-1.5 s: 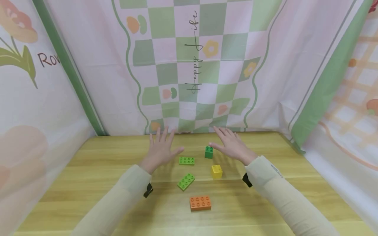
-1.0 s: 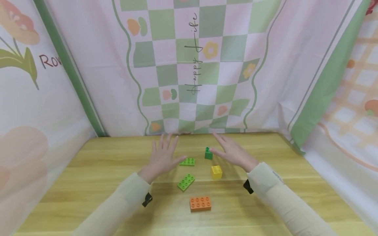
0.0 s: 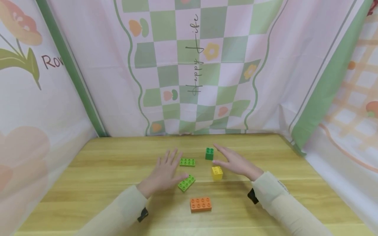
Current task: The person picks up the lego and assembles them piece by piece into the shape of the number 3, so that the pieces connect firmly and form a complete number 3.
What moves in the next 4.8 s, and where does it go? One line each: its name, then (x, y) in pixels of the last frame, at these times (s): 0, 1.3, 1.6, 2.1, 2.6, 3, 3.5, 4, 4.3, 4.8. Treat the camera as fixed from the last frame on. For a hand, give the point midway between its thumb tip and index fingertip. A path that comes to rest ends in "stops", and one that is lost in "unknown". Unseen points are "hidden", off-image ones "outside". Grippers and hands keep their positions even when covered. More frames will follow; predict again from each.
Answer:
left hand: (193, 163) (199, 180) (199, 182) (202, 188) (203, 194) (204, 198) (202, 204) stops
right hand: (221, 152) (224, 163) (224, 165) (226, 166) (226, 168) stops

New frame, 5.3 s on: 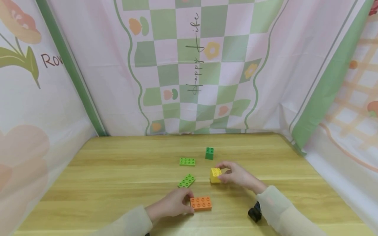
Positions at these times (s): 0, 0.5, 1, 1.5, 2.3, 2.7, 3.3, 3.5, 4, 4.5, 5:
yellow square brick: (216, 175) (213, 178) (210, 184) (208, 192) (207, 197) stops
right hand: (224, 172) (221, 175) (219, 182) (214, 188) (213, 194) (213, 198) (213, 198) (213, 198) (213, 197) stops

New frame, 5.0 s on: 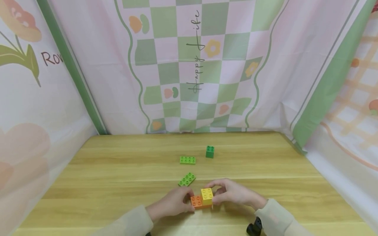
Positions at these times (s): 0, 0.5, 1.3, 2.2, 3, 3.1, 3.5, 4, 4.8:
left hand: (203, 206) (203, 203) (196, 180) (195, 182) (194, 183) (194, 183) (193, 181) (194, 178) (197, 180)

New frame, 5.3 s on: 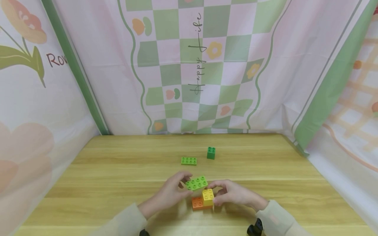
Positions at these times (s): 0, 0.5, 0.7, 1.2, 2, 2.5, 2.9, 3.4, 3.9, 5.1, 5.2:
light green flat plate: (197, 184) (198, 186) (199, 187) (202, 190) (204, 192) stops
left hand: (201, 184) (202, 187) (203, 189) (207, 194) (209, 197) (210, 199) (210, 197) (210, 198) (210, 197) (208, 191) (208, 193)

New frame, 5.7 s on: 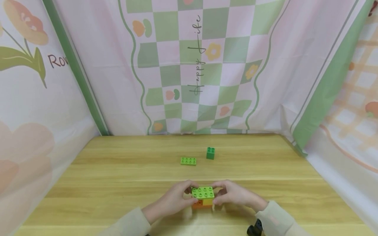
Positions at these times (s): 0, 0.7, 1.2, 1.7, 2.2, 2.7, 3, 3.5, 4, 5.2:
right hand: (218, 196) (219, 189) (223, 169) (223, 154) (225, 147) (225, 147) (225, 148) (221, 150) stops

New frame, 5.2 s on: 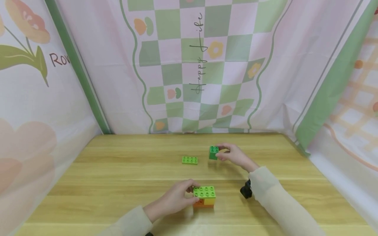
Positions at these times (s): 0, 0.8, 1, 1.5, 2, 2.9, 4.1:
dark green square brick: (214, 153) (212, 159) (213, 162) (212, 170) (211, 177) (210, 185) (211, 188)
right hand: (223, 150) (222, 156) (224, 159) (222, 167) (221, 174) (220, 182) (219, 186)

